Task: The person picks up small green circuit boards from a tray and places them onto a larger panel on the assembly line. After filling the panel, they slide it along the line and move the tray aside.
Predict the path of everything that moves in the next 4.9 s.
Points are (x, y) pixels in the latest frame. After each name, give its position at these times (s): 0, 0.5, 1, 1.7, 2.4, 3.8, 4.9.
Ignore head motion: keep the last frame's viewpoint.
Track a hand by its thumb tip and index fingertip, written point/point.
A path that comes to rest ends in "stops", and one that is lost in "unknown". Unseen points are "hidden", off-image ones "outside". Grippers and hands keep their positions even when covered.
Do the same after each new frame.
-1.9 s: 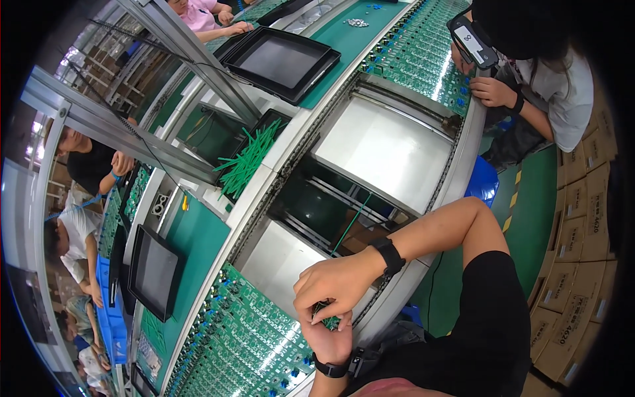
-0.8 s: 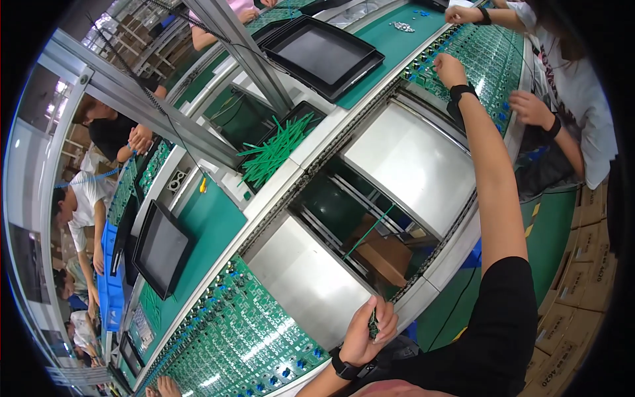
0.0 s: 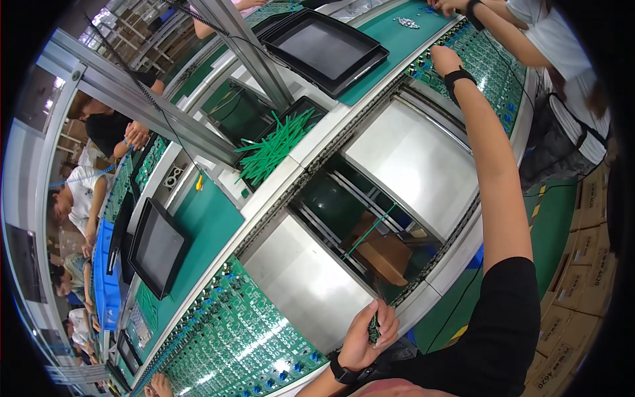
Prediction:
handful of small green circuit boards: (374, 329) (377, 324) (356, 324) (346, 322) (366, 321) (365, 316) (361, 309)
left hand: (373, 301)/(379, 322) (376, 297)/(383, 316) (335, 302)/(351, 305) (325, 301)/(345, 301) (358, 295)/(367, 312) (358, 293)/(368, 308) (352, 288)/(363, 300)
right hand: (436, 55)/(436, 56) (417, 67)/(418, 61) (346, 322)/(336, 305) (355, 314)/(346, 311) (433, 59)/(426, 55) (437, 66)/(432, 65) (336, 265)/(339, 254)

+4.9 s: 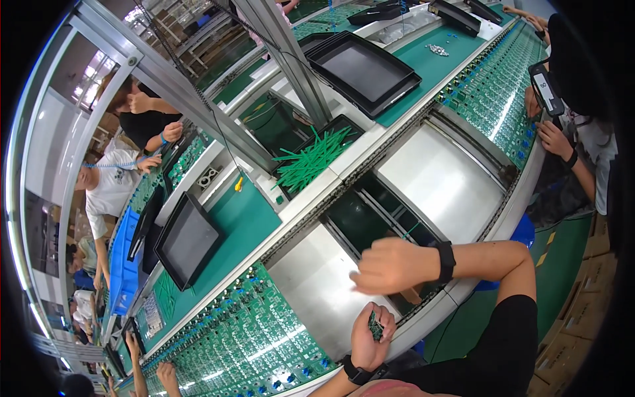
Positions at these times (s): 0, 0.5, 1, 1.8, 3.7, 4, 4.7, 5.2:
small green circuit board: hidden hidden hidden hidden hidden hidden (393, 138) (467, 92)
right hand: (357, 281)/(361, 270) (375, 317)/(372, 308) (381, 318)/(372, 313) (376, 309)/(358, 306) (372, 292)/(356, 291) (372, 292)/(356, 290) (396, 145)/(389, 133) (471, 95)/(466, 87)

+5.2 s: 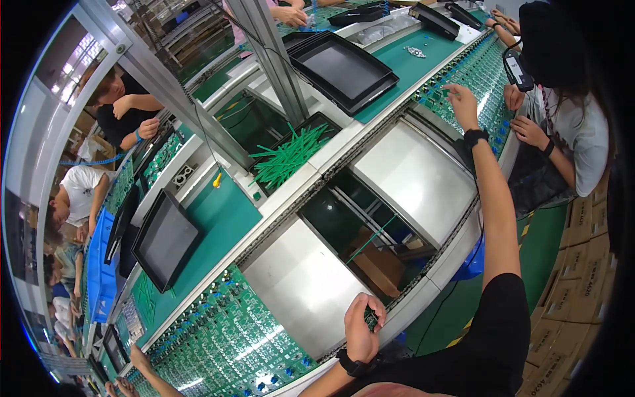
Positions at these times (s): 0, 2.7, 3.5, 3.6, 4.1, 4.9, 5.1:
handful of small green circuit boards: (370, 318) hidden (358, 315) (359, 315) (361, 313) (354, 310) (348, 309)
large green circuit board panel: (461, 113) (458, 111) (455, 124) (454, 128) (439, 143) (417, 172) (410, 179)
right hand: (449, 94)/(446, 86) (443, 78)/(444, 79) (440, 80)/(439, 81) (437, 83)/(436, 84) (420, 94)/(419, 97) (399, 117)/(398, 115) (395, 120)/(396, 120)

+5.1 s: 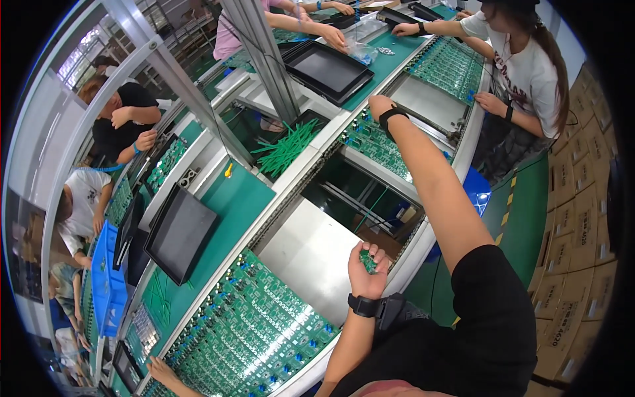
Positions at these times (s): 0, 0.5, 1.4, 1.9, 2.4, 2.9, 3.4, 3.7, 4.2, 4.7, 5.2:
handful of small green circuit boards: (368, 261) (372, 261) (372, 256) (359, 293) (323, 349) (315, 332) (324, 332) (325, 330) (333, 333) (338, 345) (329, 340)
large green circuit board panel: (396, 149) (387, 170) (364, 199) (336, 222) (316, 244) (301, 271) stops
small green circuit board: hidden hidden hidden hidden hidden hidden (319, 317) (321, 317) (327, 331) stops
left hand: (361, 242)/(365, 249) (365, 242)/(368, 249) (363, 238)/(370, 246) (346, 272)/(358, 283) (307, 335)/(316, 341) (294, 325)/(296, 299) (304, 323)/(306, 297) (305, 322)/(309, 296) (317, 323)/(325, 313) (318, 330)/(336, 326) (337, 328)/(343, 329)
right hand: (375, 107)/(376, 107) (367, 124)/(367, 128) (339, 159)/(341, 161) (309, 182)/(314, 185) (291, 203)/(297, 205) (323, 325)/(309, 319) (330, 316)/(321, 311) (333, 315)/(325, 312) (344, 325)/(329, 327) (347, 331)/(321, 337) (343, 332)/(331, 333)

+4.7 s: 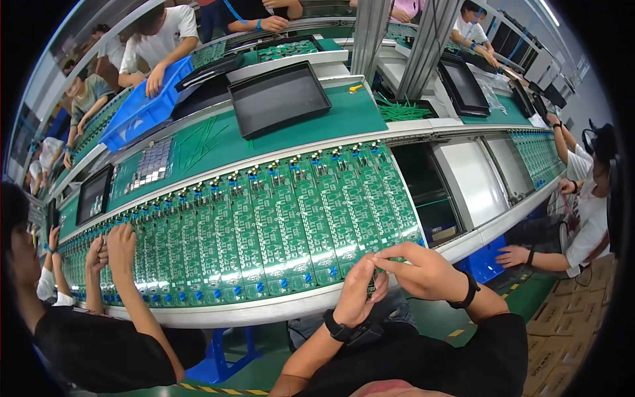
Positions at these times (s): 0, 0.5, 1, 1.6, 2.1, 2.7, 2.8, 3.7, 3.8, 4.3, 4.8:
handful of small green circuit boards: (373, 285) (363, 277) (362, 288) hidden hidden (364, 295) (364, 295) (374, 277) (398, 287) (399, 306) (399, 311)
small green circuit board: (378, 263) (379, 263) (381, 208) (379, 160) (380, 160) hidden hidden hidden hidden hidden hidden
left hand: (365, 257)/(383, 264) (381, 266)/(384, 273) (373, 261)/(389, 266) (384, 281)/(395, 289) (381, 278)/(393, 288) (376, 276)/(389, 285) (377, 275)/(389, 285) (379, 254)/(388, 265) (407, 267)/(412, 278) (413, 289)/(413, 301) (418, 300)/(406, 310)
right hand: (399, 271)/(379, 260) (398, 268)/(389, 262) (399, 207)/(392, 197) (389, 166)/(382, 155) (390, 164)/(383, 154) (386, 164)/(379, 155) (386, 165)/(379, 156) (419, 205)/(417, 197) (411, 183)/(407, 182) (419, 139)/(412, 141) (426, 141)/(417, 145)

